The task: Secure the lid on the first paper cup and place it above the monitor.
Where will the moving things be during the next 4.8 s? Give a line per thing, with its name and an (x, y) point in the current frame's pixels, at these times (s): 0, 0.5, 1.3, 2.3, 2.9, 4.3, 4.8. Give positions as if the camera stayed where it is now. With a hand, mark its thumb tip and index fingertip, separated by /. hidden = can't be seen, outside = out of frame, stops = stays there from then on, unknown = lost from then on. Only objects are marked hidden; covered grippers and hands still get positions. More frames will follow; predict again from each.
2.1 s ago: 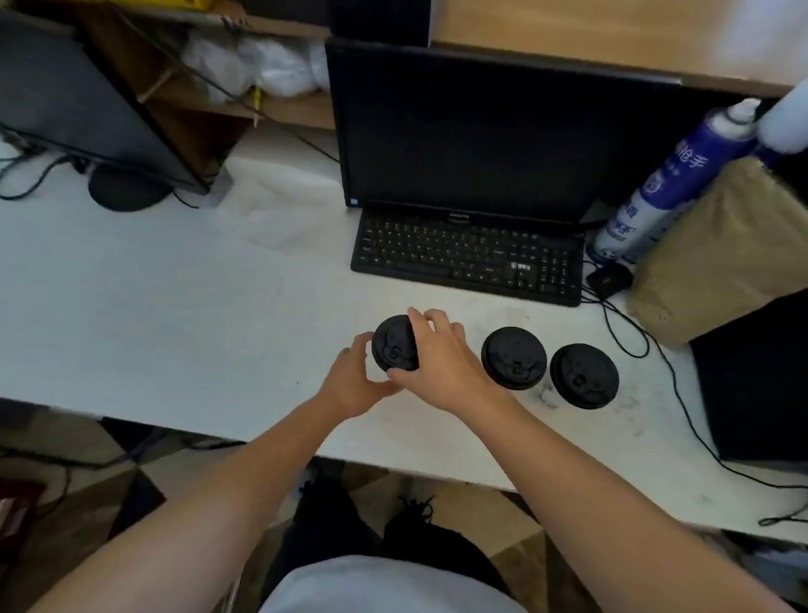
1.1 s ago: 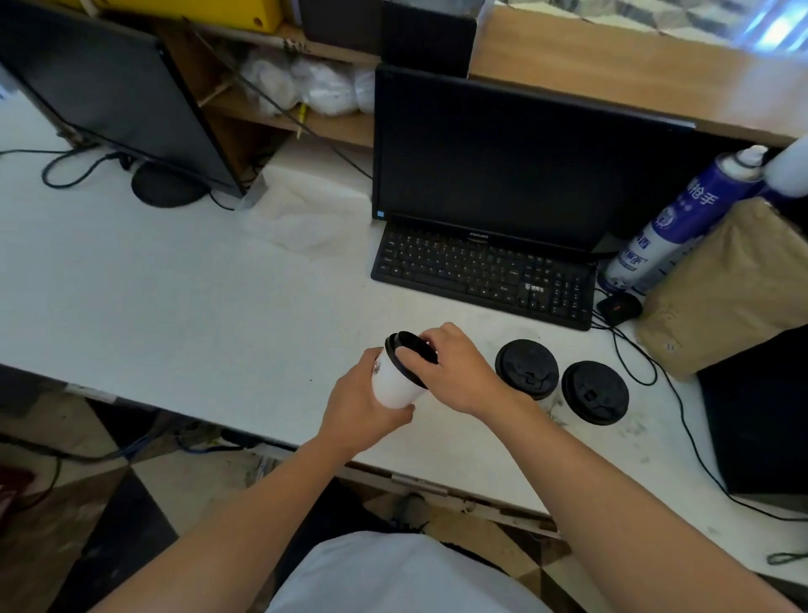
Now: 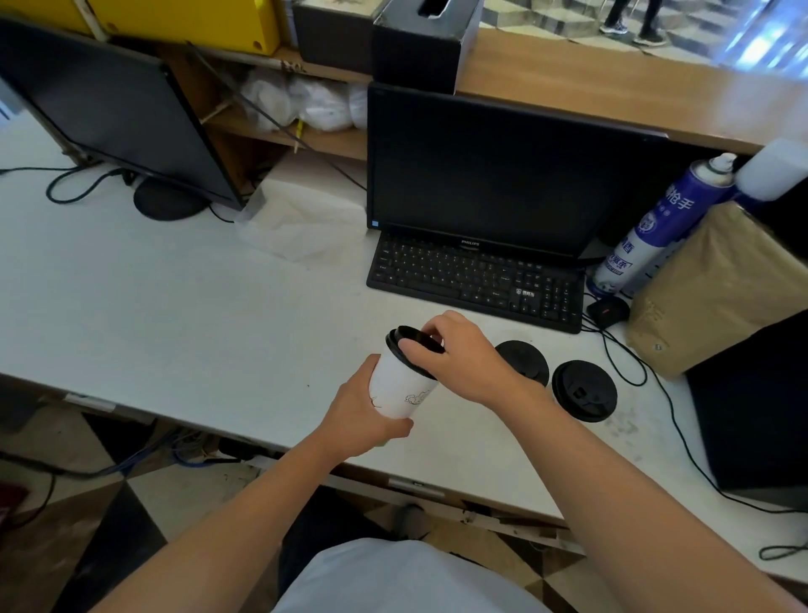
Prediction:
white paper cup with black lid: (404, 374) (390, 365) (403, 360) (415, 353) (416, 364) (408, 375) (407, 376)
left hand: (412, 422)/(400, 369) (404, 411)/(392, 344) (412, 412)/(394, 348) (409, 411)/(415, 348) (426, 390)/(409, 339) (378, 350)/(395, 357) (375, 353)/(388, 359)
right hand: (401, 338)/(422, 344) (412, 372)/(410, 312) (426, 351)/(420, 316) (420, 333)/(425, 303) (416, 379)/(408, 323) (436, 358)/(413, 358) (439, 354)/(416, 358)

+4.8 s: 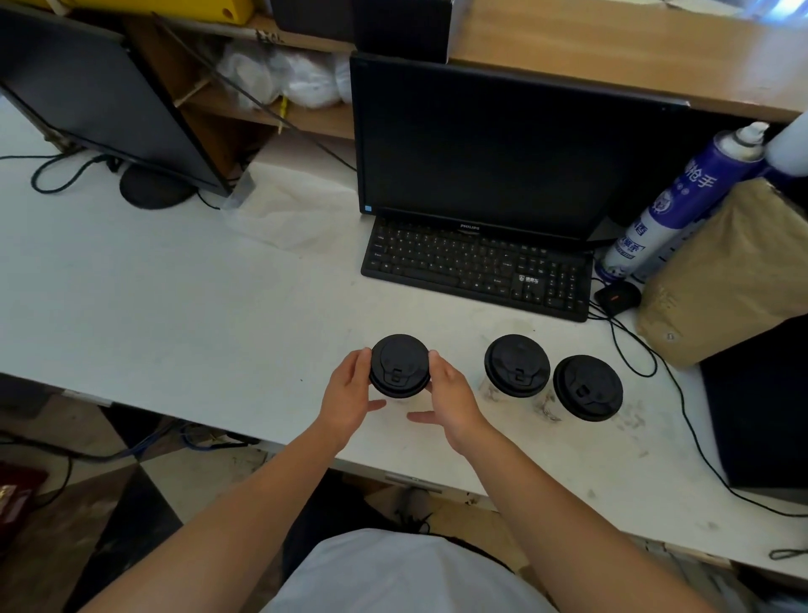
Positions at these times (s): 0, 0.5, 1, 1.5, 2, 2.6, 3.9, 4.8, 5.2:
white paper cup with black lid: (400, 373) (403, 372) (402, 372) (401, 379) (401, 379) (400, 380) (387, 378) (409, 351) (398, 331)
left hand: (365, 350)/(380, 355) (366, 351)/(384, 345) (363, 350)/(376, 356) (365, 352)/(371, 366) (365, 353)/(370, 364) (368, 351)/(371, 357) (407, 386)/(389, 338) (349, 406)/(308, 366) (348, 404)/(305, 367)
right hand: (433, 350)/(410, 353) (436, 344)/(414, 350) (433, 362)/(418, 356) (429, 364)/(413, 358) (431, 361)/(410, 361) (433, 357)/(414, 357) (392, 405)/(400, 351) (401, 382)/(414, 328) (398, 365)/(400, 306)

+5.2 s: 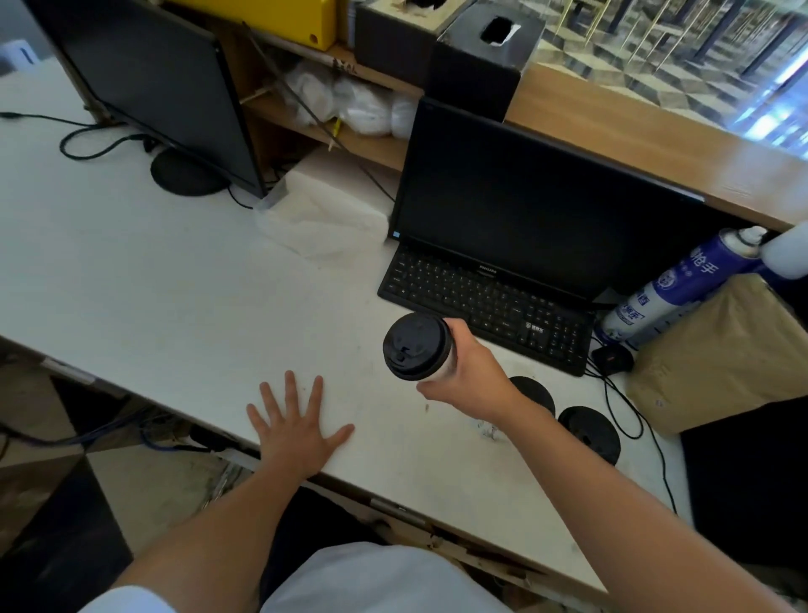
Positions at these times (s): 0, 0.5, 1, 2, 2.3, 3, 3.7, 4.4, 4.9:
white paper cup with black lid: (424, 354) (470, 286) (461, 321) (456, 317) (460, 323) (493, 317) (503, 221) (666, 43) (646, 21)
left hand: (350, 420)/(311, 376) (351, 420)/(312, 376) (350, 421)/(311, 376) (351, 422)/(315, 375) (344, 423)/(312, 376) (461, 361)/(473, 304) (476, 285)/(490, 223) (617, 126)/(613, 60) (609, 92)/(602, 44)
right hand: (420, 387)/(430, 331) (474, 318)/(437, 266) (456, 342)/(434, 304) (424, 335)/(466, 296) (423, 342)/(461, 302) (459, 346)/(475, 295) (475, 265)/(492, 223) (614, 106)/(629, 70) (608, 71)/(619, 50)

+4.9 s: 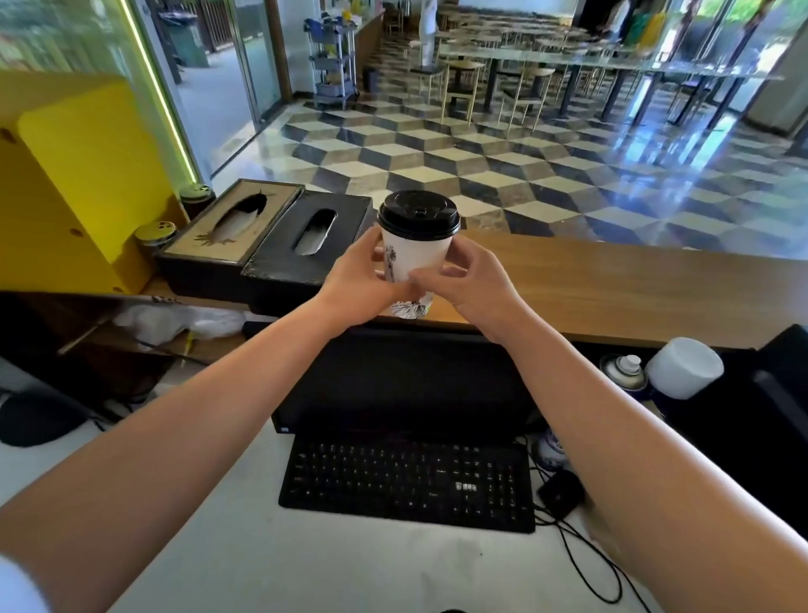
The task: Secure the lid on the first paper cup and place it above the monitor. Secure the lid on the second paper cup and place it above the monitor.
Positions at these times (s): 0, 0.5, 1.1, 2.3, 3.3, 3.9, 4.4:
white paper cup with black lid: (414, 253) (412, 253) (411, 252) (360, 349) stops
white paper cup with black lid: (452, 610) (452, 610) (452, 610) (452, 610) outside outside outside
left hand: (425, 289)/(404, 242) (423, 287)/(405, 246) (422, 289)/(397, 253) (413, 573)/(424, 523) outside outside outside
right hand: (413, 275)/(423, 245) (409, 276)/(419, 249) (409, 283)/(419, 257) (466, 582)/(469, 536) outside/(437, 609) outside/(357, 598) outside/(318, 580)

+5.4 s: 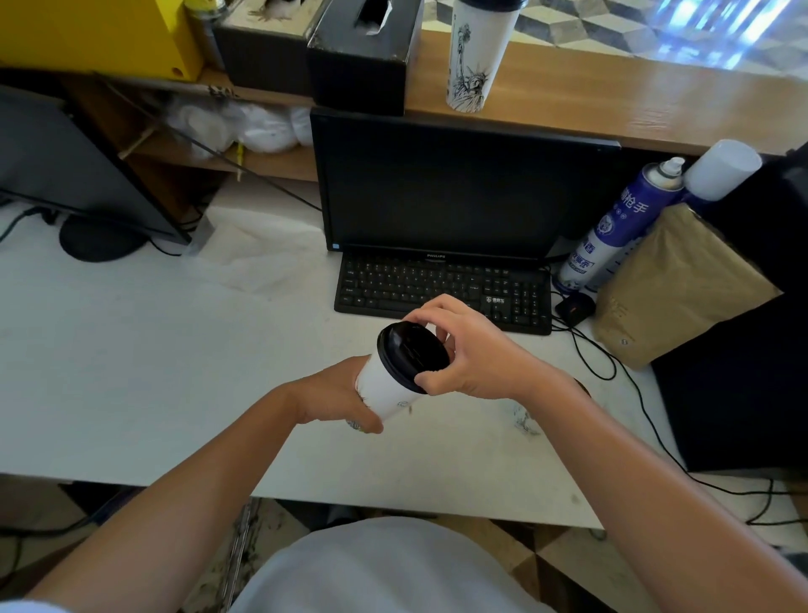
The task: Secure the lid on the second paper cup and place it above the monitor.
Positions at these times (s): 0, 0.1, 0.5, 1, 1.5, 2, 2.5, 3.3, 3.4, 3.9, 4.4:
white paper cup with black lid: (396, 373) (399, 367) (399, 354) (391, 356) (391, 383) stops
left hand: (379, 430)/(399, 388) (384, 423)/(401, 375) (394, 408)/(392, 351) (405, 390)/(387, 329) (366, 366)/(384, 354) (359, 365)/(378, 356) (356, 361)/(368, 358) (388, 340)/(392, 343) (387, 341)/(390, 343) (382, 345)/(385, 349) (368, 347)/(387, 356)
right hand: (415, 377)/(401, 324) (415, 372)/(404, 319) (413, 362)/(408, 309) (401, 365)/(409, 316) (404, 399)/(408, 356) (417, 371)/(402, 367) (420, 367)/(403, 370) (415, 388)/(404, 393) (413, 387)/(403, 391) (417, 378)/(403, 382) (425, 380)/(411, 390)

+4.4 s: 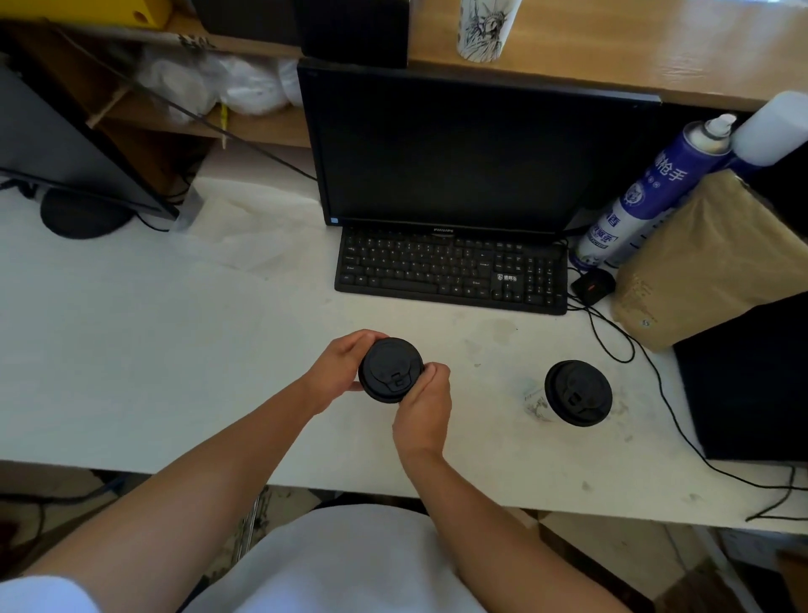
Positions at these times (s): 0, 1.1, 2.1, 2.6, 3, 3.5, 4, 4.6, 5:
white paper cup with black lid: (391, 373) (385, 360) (439, 346) (472, 301) (485, 236) (462, 261) (472, 219) (431, 285) (447, 290)
left hand: (370, 333)/(391, 342) (378, 307)/(388, 332) (349, 399)/(310, 358) (350, 398)/(310, 357) (352, 399)/(312, 357) (353, 400)/(313, 358) (355, 401)/(315, 358) (353, 402)/(312, 357) (346, 396)/(315, 355)
right hand: (432, 369)/(417, 379) (377, 378)/(385, 328) (432, 369)/(440, 313) (460, 335)/(451, 271) (478, 275)/(434, 218) (457, 292)/(427, 255) (446, 260)/(443, 182) (414, 313)/(443, 258) (430, 317)/(457, 265)

